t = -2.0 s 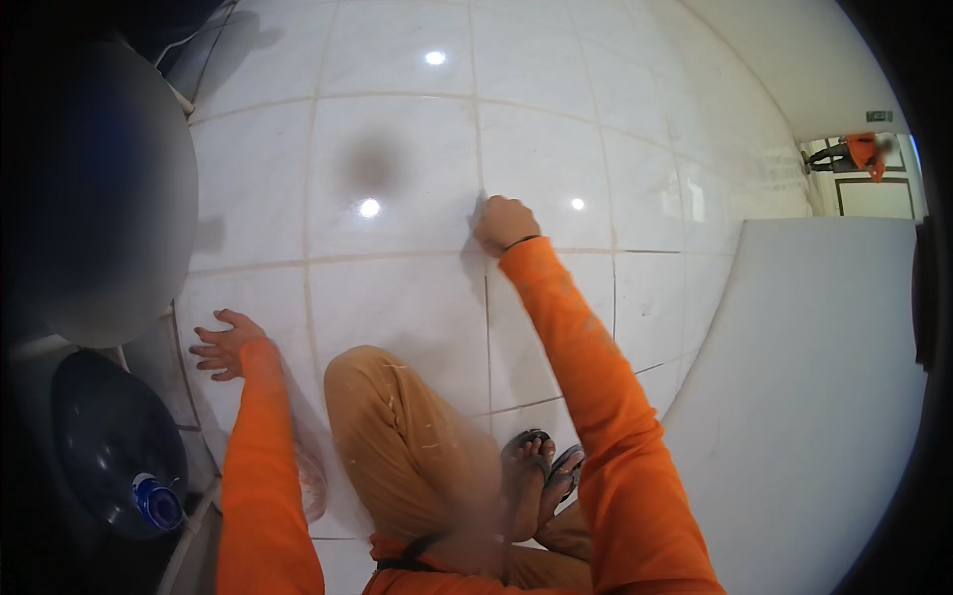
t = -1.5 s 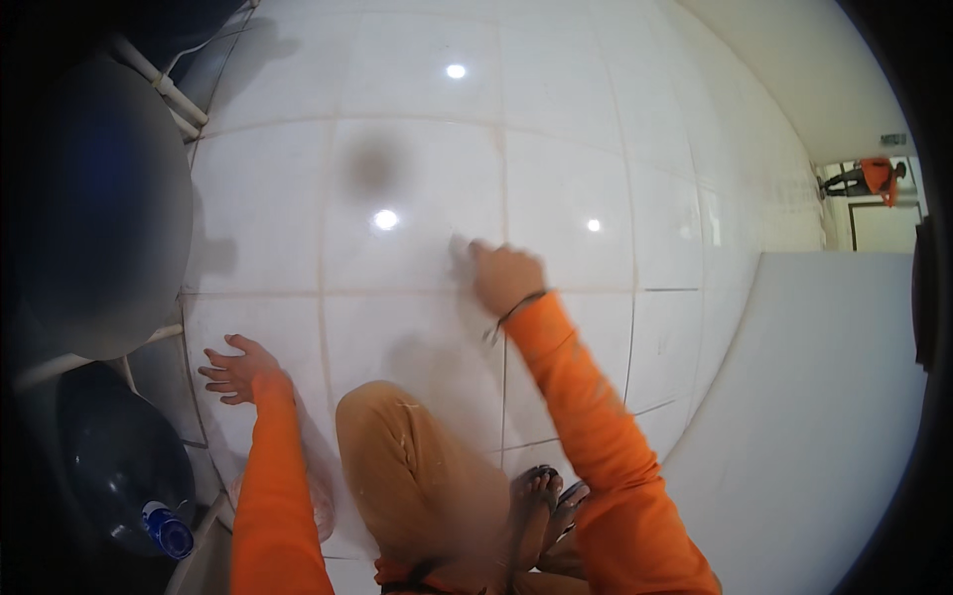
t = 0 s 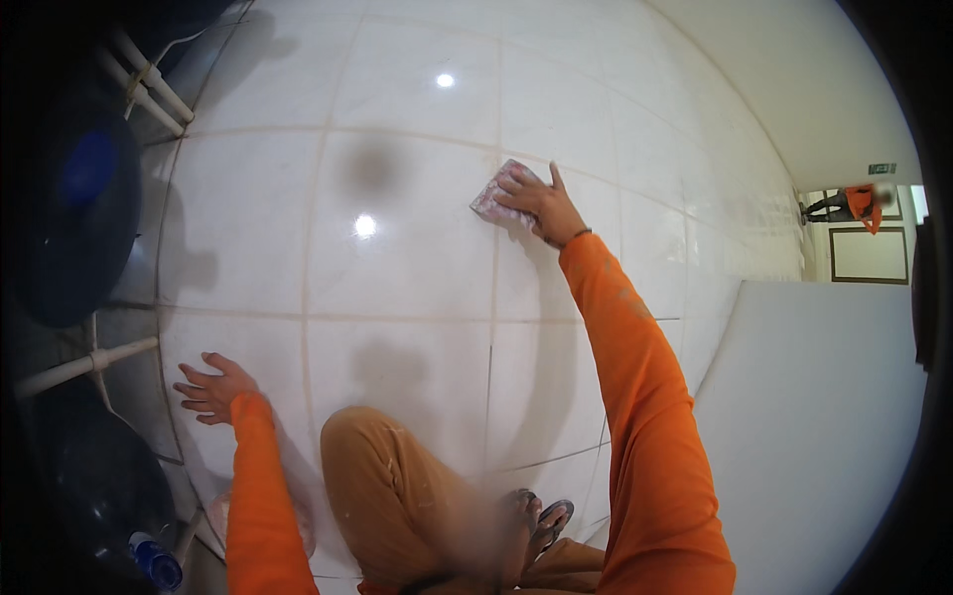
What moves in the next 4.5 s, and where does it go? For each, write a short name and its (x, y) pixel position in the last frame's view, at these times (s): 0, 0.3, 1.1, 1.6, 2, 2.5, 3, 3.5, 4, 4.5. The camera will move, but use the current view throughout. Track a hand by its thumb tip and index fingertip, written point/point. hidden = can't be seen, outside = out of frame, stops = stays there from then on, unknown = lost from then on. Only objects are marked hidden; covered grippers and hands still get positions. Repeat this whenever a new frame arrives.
red plastic grout spreader: (503, 195) (509, 215) (502, 356) (510, 375) (475, 316) (508, 394) (408, 307) (368, 365) (320, 310) (480, 327)
right hand: (527, 217)/(496, 198) (554, 227)/(517, 210) (527, 371)/(492, 350) (520, 399)/(497, 373) (495, 335)/(463, 329) (529, 412)/(505, 386) (418, 322)/(407, 304) (364, 393)/(352, 362) (343, 322)/(348, 330) (496, 348)/(476, 344)

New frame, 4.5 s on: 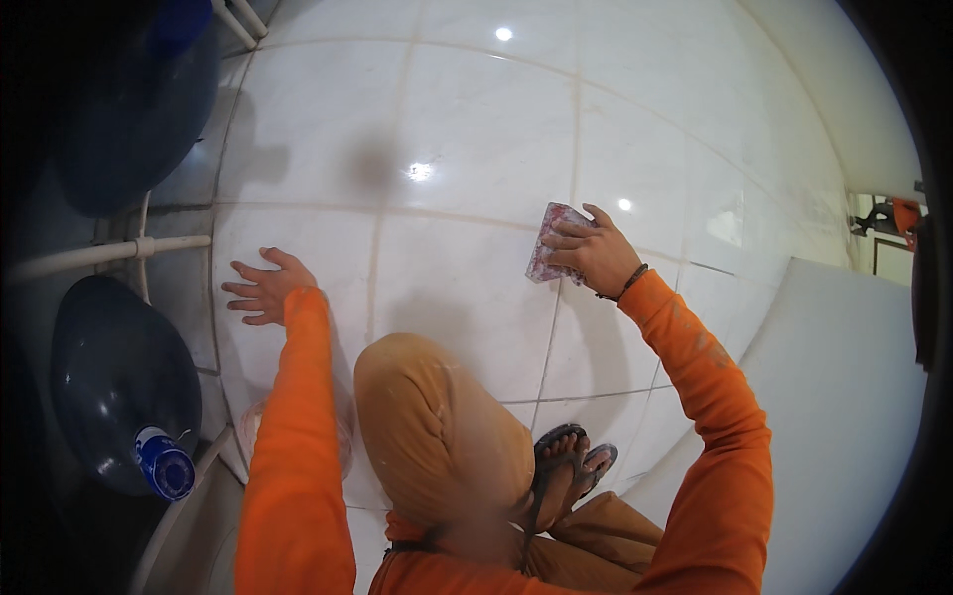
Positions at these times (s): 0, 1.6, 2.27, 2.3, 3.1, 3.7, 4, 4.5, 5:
red plastic grout spreader: (555, 244) (565, 262) (517, 311) (514, 307) (589, 271) (553, 280) (552, 250) (566, 263) (575, 303)
right hand: (569, 266)/(551, 260) (576, 286)/(557, 267) (507, 328)/(513, 291) (508, 334)/(511, 297) (601, 294)/(584, 269) (546, 309)/(555, 273) (560, 273)/(543, 252) (570, 286)/(562, 260) (584, 332)/(577, 299)

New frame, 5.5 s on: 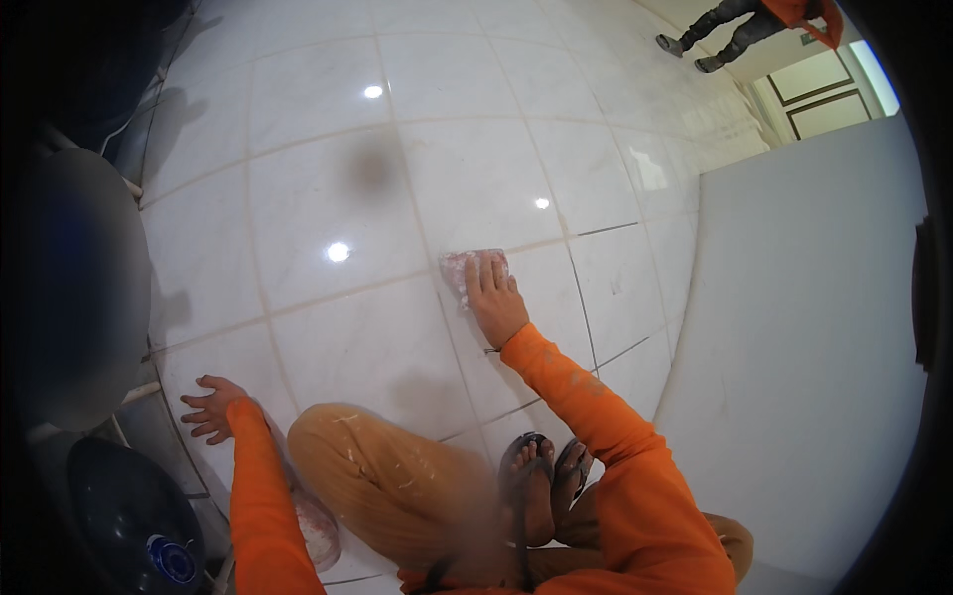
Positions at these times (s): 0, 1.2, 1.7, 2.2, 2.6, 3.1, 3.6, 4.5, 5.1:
red plastic grout spreader: (471, 272) (455, 261) (517, 294) (482, 259) (446, 235) (560, 210) (368, 103) (372, 355) (369, 350)
left hand: (200, 381)/(181, 400) (214, 368)/(193, 387) (203, 374)/(184, 392) (205, 384)/(187, 403) (203, 386)/(185, 405) (202, 381)/(184, 400) (210, 375)/(188, 395) stops
right hand: (476, 295)/(475, 260) (452, 284)/(459, 261) (524, 289)/(516, 290) (499, 255)/(494, 258) (462, 238)/(454, 228) (569, 237)/(570, 226) (388, 112)/(388, 109) (385, 363)/(382, 331) (382, 358)/(384, 329)

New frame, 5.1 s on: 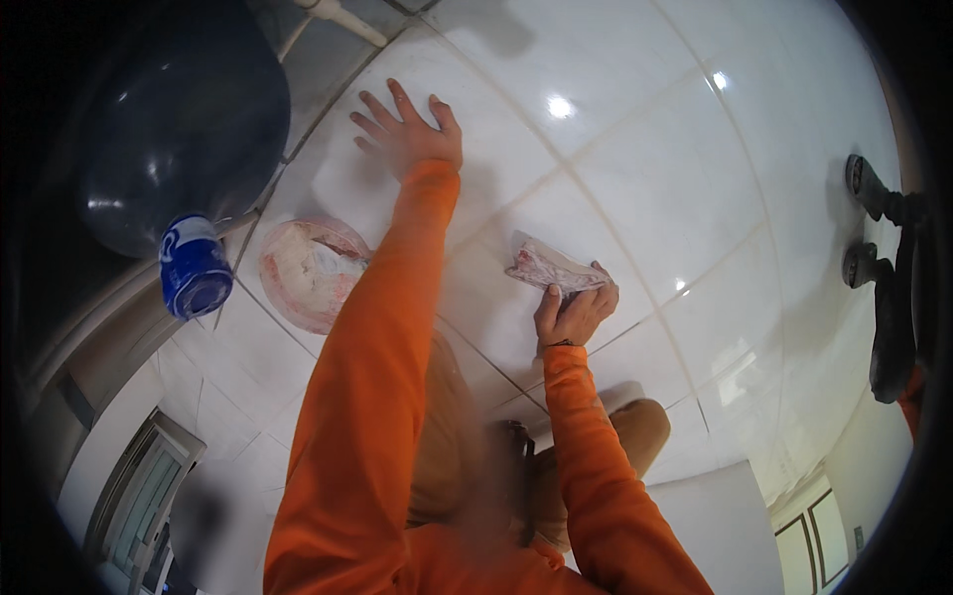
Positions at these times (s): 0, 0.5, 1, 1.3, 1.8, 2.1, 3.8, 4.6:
red plastic grout spreader: (554, 268) (552, 281) (550, 282) (559, 271) (565, 232) (563, 268) (205, 359) (148, 559)
metal putty knife: (334, 260) (334, 260) (334, 260) (334, 260) (334, 260) (334, 260) (281, 341) (208, 583)
left hand: (435, 102)/(389, 81) (434, 116)/(387, 90) (432, 107)/(383, 86) (437, 101)/(387, 81) (368, 91)/(341, 70) (313, 189)/(316, 162) (202, 380)/(204, 354) (161, 567)/(126, 551)
right hand: (554, 287)/(582, 276) (551, 295)/(580, 291) (549, 294)/(580, 290) (554, 288)/(583, 287) (561, 258)/(581, 256) (580, 299)/(581, 286) (331, 347)/(333, 314) (241, 558)/(205, 571)

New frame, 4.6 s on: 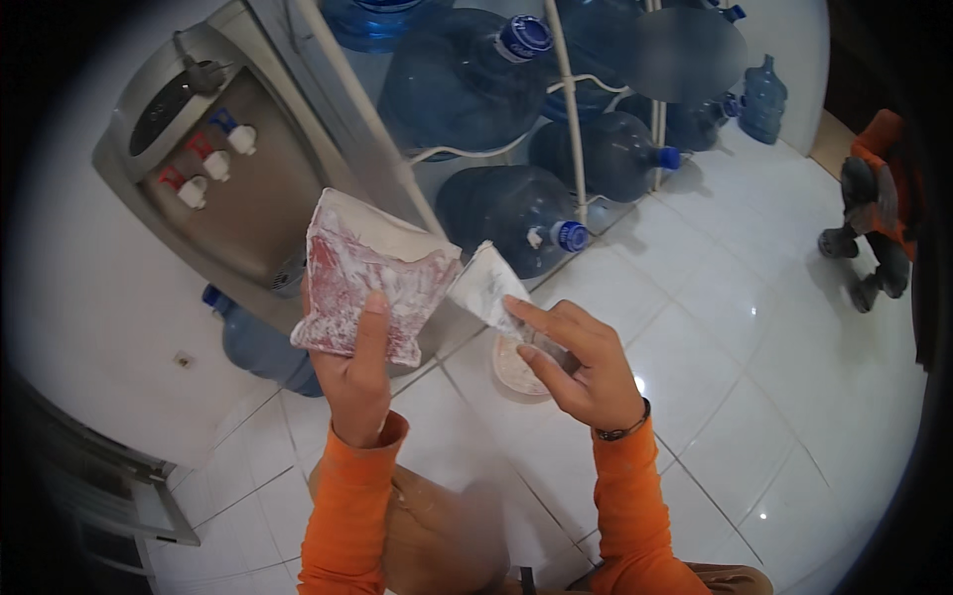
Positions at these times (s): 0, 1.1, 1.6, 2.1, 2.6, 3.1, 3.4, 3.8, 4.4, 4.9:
red plastic grout spreader: (372, 278) (389, 280) (476, 329) (422, 310) (440, 302) (465, 341) (393, 293) (443, 277) (472, 381) (505, 385)
metal putty knife: (506, 302) (498, 324) (540, 296) (522, 308) (533, 309) (529, 356) (544, 330) (563, 354) hidden hidden
left hand: (374, 296)/(341, 250) (394, 314)/(359, 266) (439, 333)/(457, 291) (399, 320)/(410, 271) (417, 311)/(425, 267) (441, 347)/(457, 300) (374, 299)/(398, 249) (407, 274)/(426, 260) (453, 391)/(465, 378) (485, 404)/(502, 393)
right hand: (530, 346)/(514, 295) (525, 371)/(510, 314) (564, 326)/(558, 290) (560, 336)/(540, 305) (560, 346)/(546, 312) (547, 352)/(557, 390) (558, 345)/(554, 345) (567, 370)/(567, 347) (547, 330)/(551, 324) (539, 341)/(545, 335)

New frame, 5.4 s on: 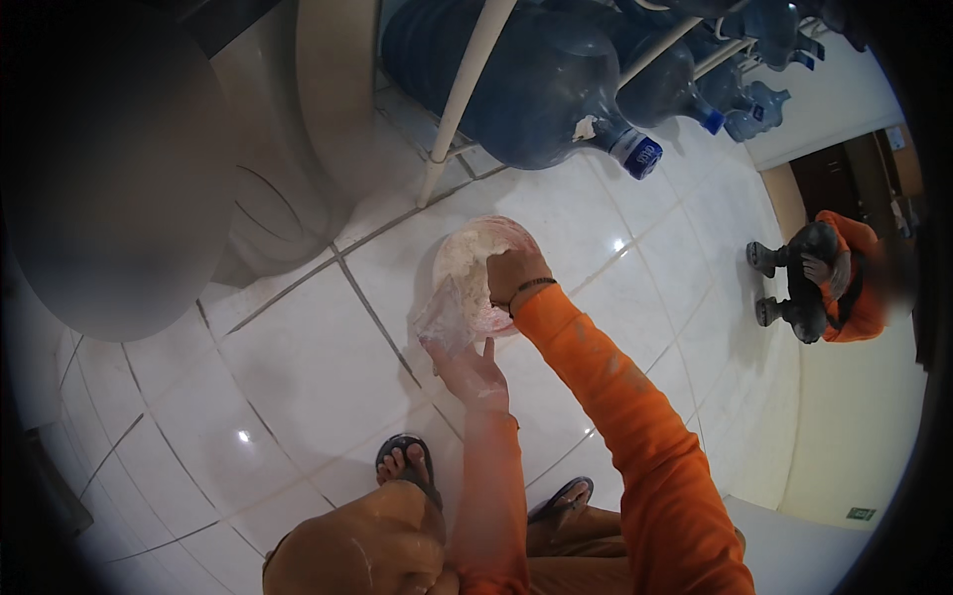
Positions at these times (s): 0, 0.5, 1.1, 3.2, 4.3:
red plastic grout spreader: (448, 314) (454, 300) (577, 362) (654, 377) (653, 324)
metal putty knife: hidden (594, 297) (653, 363) (492, 317) (492, 317)
left hand: (424, 340)/(434, 316) (437, 311)/(435, 294) (561, 347)/(561, 309) (643, 398)/(634, 392) (291, 589)/(257, 553)
right hand: (497, 284)/(499, 279) (628, 315)/(604, 297) (665, 392)/(667, 371) (655, 398)/(639, 385) (637, 339)/(640, 338)

